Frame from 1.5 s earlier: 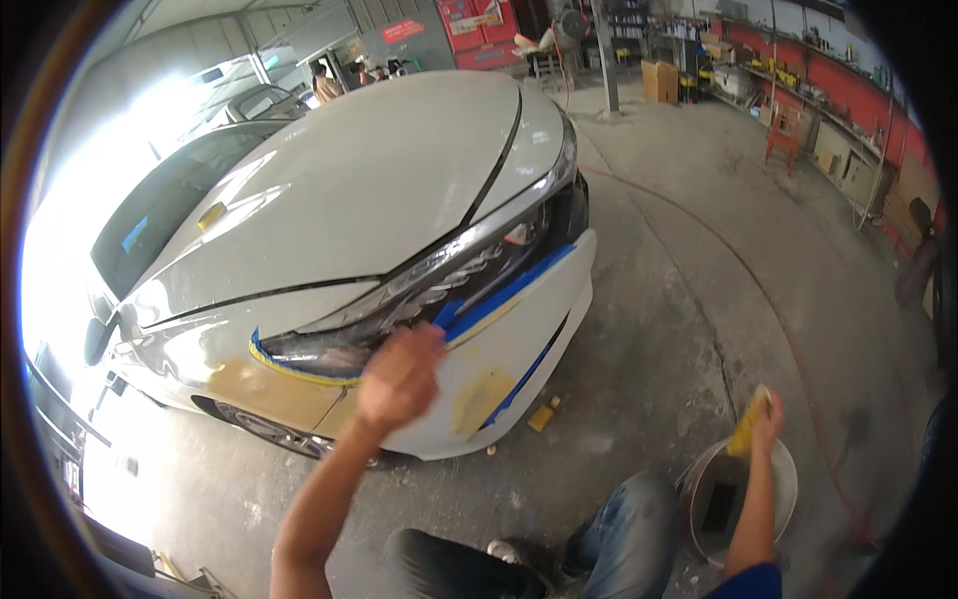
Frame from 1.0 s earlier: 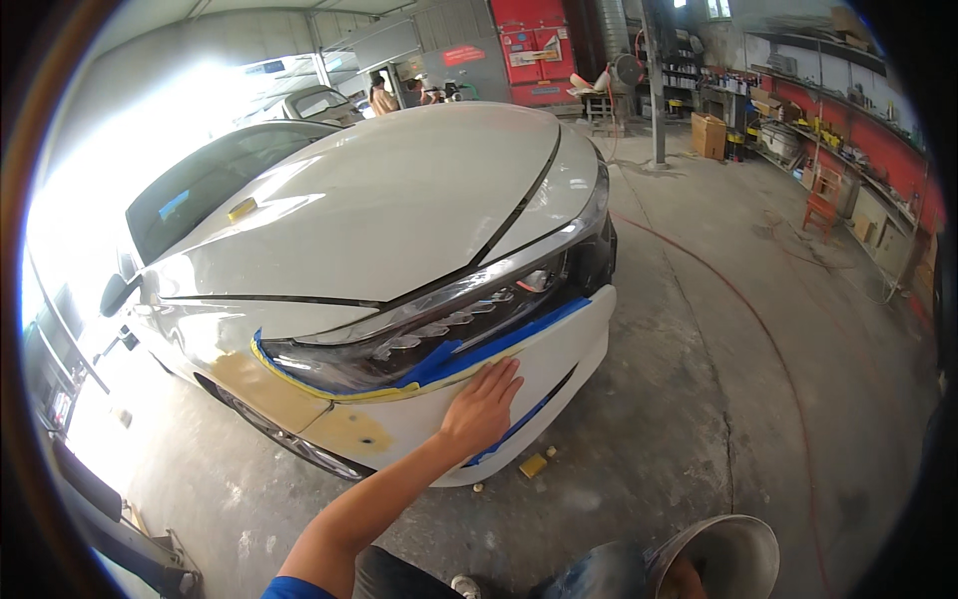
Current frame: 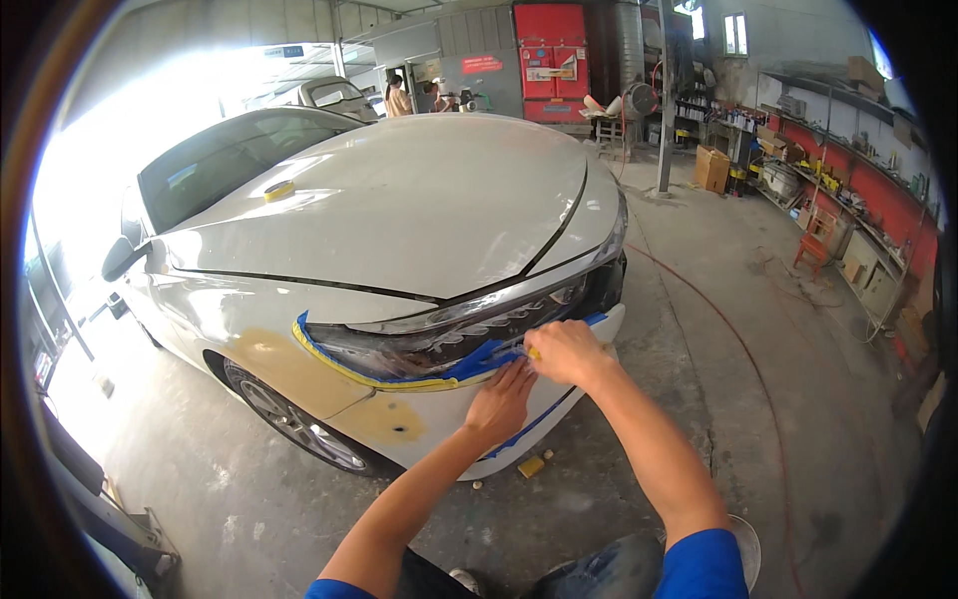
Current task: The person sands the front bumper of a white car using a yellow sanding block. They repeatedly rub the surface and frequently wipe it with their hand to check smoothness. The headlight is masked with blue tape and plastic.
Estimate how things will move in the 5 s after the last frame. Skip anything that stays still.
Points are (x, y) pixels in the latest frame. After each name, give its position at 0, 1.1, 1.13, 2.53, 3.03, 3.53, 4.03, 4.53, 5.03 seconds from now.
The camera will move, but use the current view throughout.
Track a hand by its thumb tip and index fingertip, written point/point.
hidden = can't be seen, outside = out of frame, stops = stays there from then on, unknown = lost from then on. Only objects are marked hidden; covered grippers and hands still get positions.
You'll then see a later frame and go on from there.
yellow perforated sandpaper disc: (534, 353) (589, 414) (589, 415) (539, 433) (553, 435) (570, 376) (568, 359) (558, 380) (567, 366)
left hand: (520, 401)/(531, 373) (462, 416)/(475, 389) (464, 416)/(476, 389) (491, 423)/(489, 396) (516, 397)/(521, 374) (492, 405)/(498, 386) (427, 303)/(434, 276) (431, 302)/(437, 270) (431, 300)/(437, 268)
right hand: (534, 358)/(533, 348) (564, 374)/(574, 367) (563, 374)/(571, 369) (542, 399)/(541, 396) (551, 404)/(550, 397) (558, 374)/(556, 365) (530, 378)/(517, 368) (517, 381)/(506, 368) (528, 379)/(514, 366)

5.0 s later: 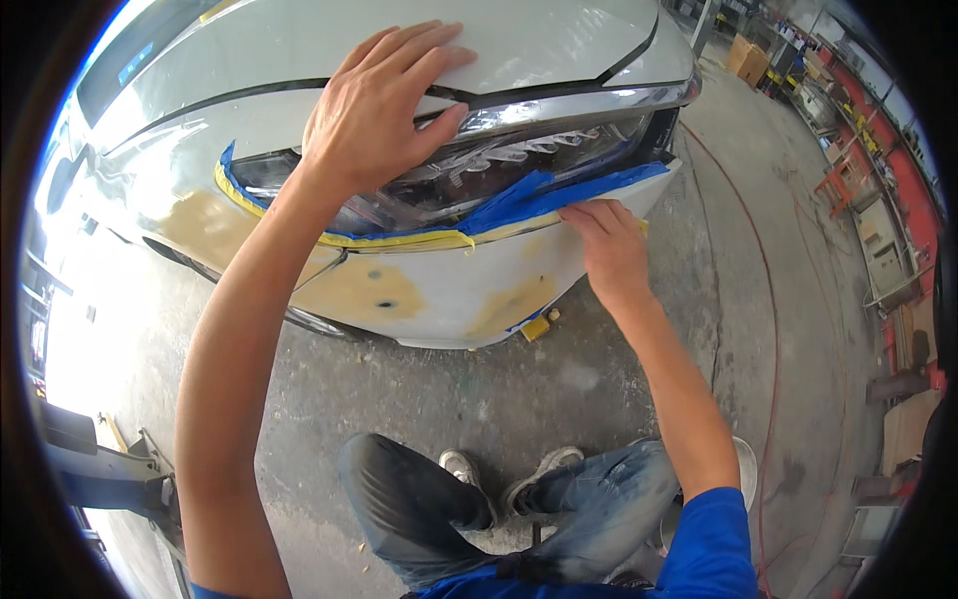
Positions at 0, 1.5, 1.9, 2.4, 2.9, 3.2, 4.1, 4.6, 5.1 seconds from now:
yellow perforated sandpaper disc: (638, 229) (640, 243) (643, 236) (645, 233) (657, 242) (660, 238) (668, 227) (667, 217) (647, 223)
right hand: (578, 236)/(562, 214) (555, 239)/(551, 216) (561, 241)/(555, 218) (567, 235)/(564, 210) (584, 237)/(578, 216) (571, 236)/(559, 216) (606, 222)/(598, 201) (602, 222)/(589, 201) (600, 223)/(587, 202)

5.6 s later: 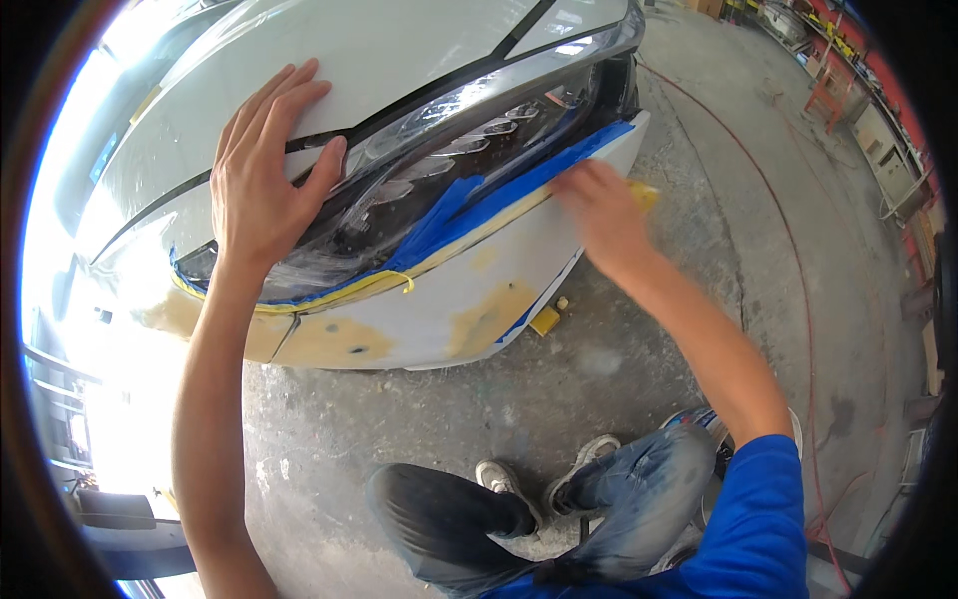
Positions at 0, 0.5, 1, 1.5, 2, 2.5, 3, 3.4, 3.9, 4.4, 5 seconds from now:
yellow perforated sandpaper disc: (641, 196) (661, 181) (631, 214) (748, 368) (696, 465) (698, 415) (692, 320) (659, 181) (608, 268) (537, 323) (542, 281)
left hand: (329, 142)/(320, 88) (329, 141)/(321, 88) (331, 141)/(322, 91) (477, 285)/(493, 239) (577, 227)/(579, 186) (495, 284)/(503, 238) (532, 265)/(539, 219) (575, 222)/(581, 182) (491, 291)/(495, 234) (509, 331)/(549, 298) (494, 241)/(471, 209)
right hand: (571, 205)/(557, 182) (586, 193)/(570, 171) (553, 217)/(543, 202) (760, 334)/(760, 322) (691, 441)/(693, 432) (740, 420)/(738, 415) (573, 173)/(580, 168) (644, 185)/(647, 176) (598, 211)/(598, 203) (543, 250)/(522, 249) (538, 246)/(532, 237)

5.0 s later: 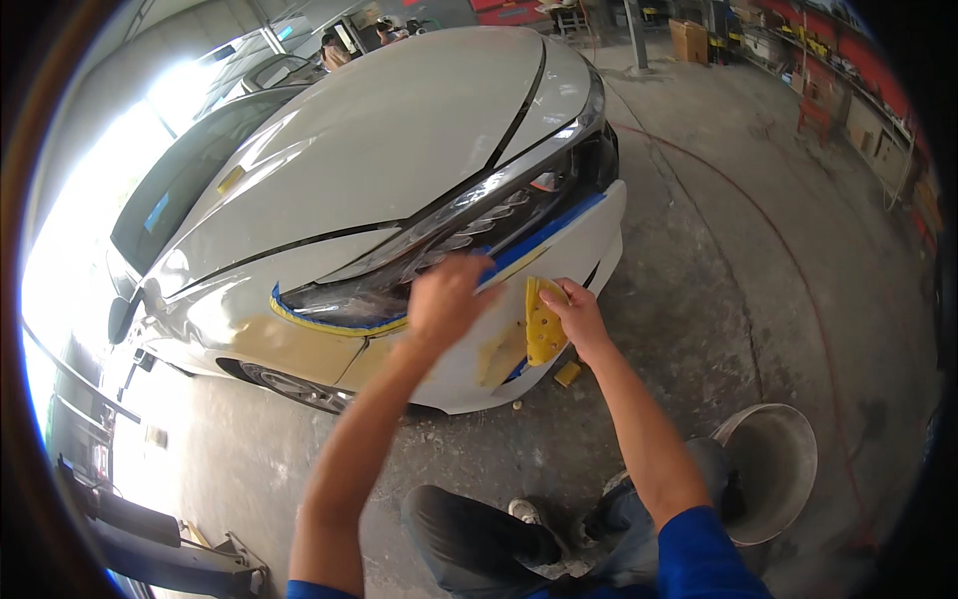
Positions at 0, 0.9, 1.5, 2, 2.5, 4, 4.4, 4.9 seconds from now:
yellow perforated sandpaper disc: (542, 322) (541, 310) (501, 340) (504, 340) (549, 296) (552, 296) (553, 292) (544, 293)
left hand: (498, 289)/(482, 270) (429, 221)/(423, 182) (431, 221)/(426, 181) (426, 223)/(423, 181) (424, 226)/(420, 182) (424, 222)/(423, 180) stops
right hand: (535, 295)/(532, 290) (525, 262)/(529, 273) (493, 284)/(499, 295) (496, 281)/(503, 292) (545, 245)/(546, 257) (544, 242)/(552, 251) stops

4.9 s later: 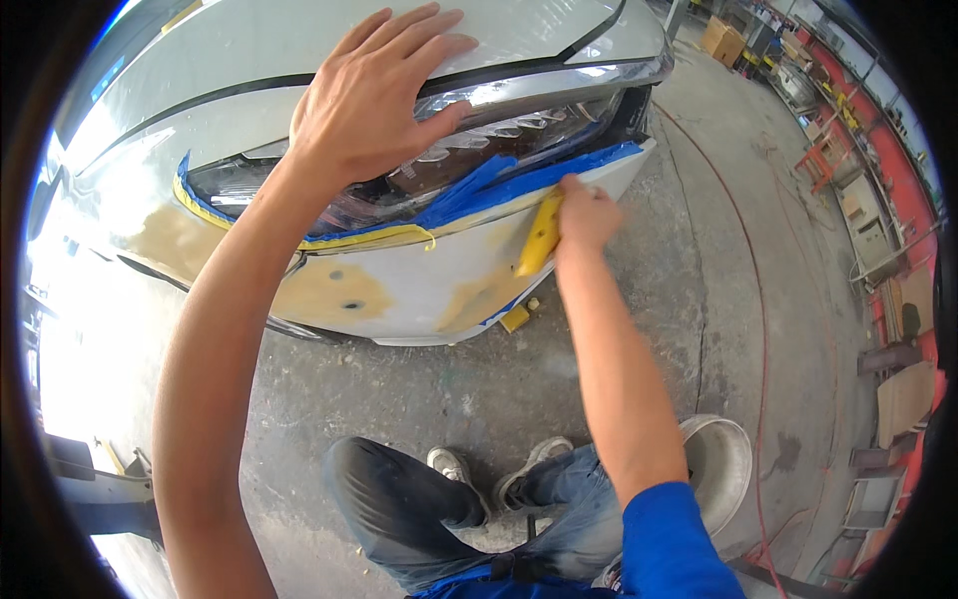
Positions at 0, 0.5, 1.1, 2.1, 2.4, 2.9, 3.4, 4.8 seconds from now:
yellow perforated sandpaper disc: (540, 235) (602, 264) (591, 258) (596, 254) (581, 274) (575, 269) hidden (633, 185)
left hand: (451, 96)/(469, 36) (450, 107)/(455, 46) (453, 113)/(452, 48) (585, 269)/(576, 237) (576, 236)/(562, 223) (513, 121)/(512, 91) (451, 93)/(475, 31) (448, 90)/(473, 31)
right hand: (560, 174)/(560, 184) (591, 191)/(585, 210) (607, 214)/(597, 208) (627, 221)/(595, 209) (583, 235)/(578, 226) (579, 236)/(574, 216) (596, 208)/(583, 194) (575, 204)/(561, 186)

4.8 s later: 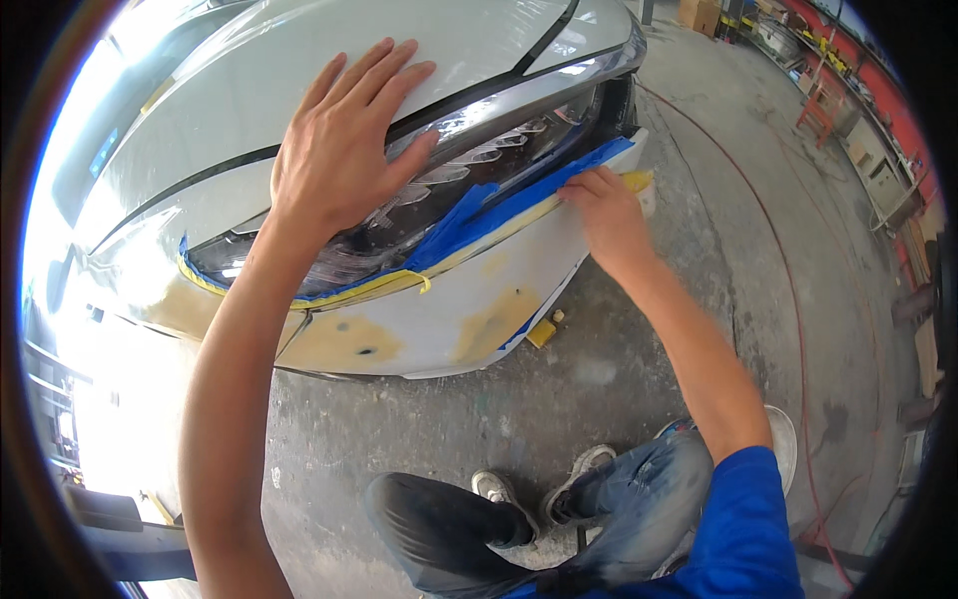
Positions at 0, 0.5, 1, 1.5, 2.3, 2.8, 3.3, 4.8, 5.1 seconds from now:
yellow perforated sandpaper disc: (633, 183) (630, 188) (607, 190) (586, 206) (547, 235) (634, 228) hidden hidden (769, 453)
left hand: (418, 127)/(429, 62) (425, 122)/(429, 57) (431, 136)/(424, 67) (436, 133)/(425, 64) (421, 121)/(426, 58) (418, 123)/(424, 62) (416, 120)/(429, 57) (531, 269)/(536, 224) (488, 293)/(493, 249)
right hand: (578, 213)/(560, 197) (570, 214)/(553, 199) (562, 224)/(544, 206) (528, 243)/(510, 227) (472, 277)/(462, 254) (575, 222)/(569, 192) (568, 220)/(569, 189) (680, 471)/(679, 466) (742, 445)/(740, 439)

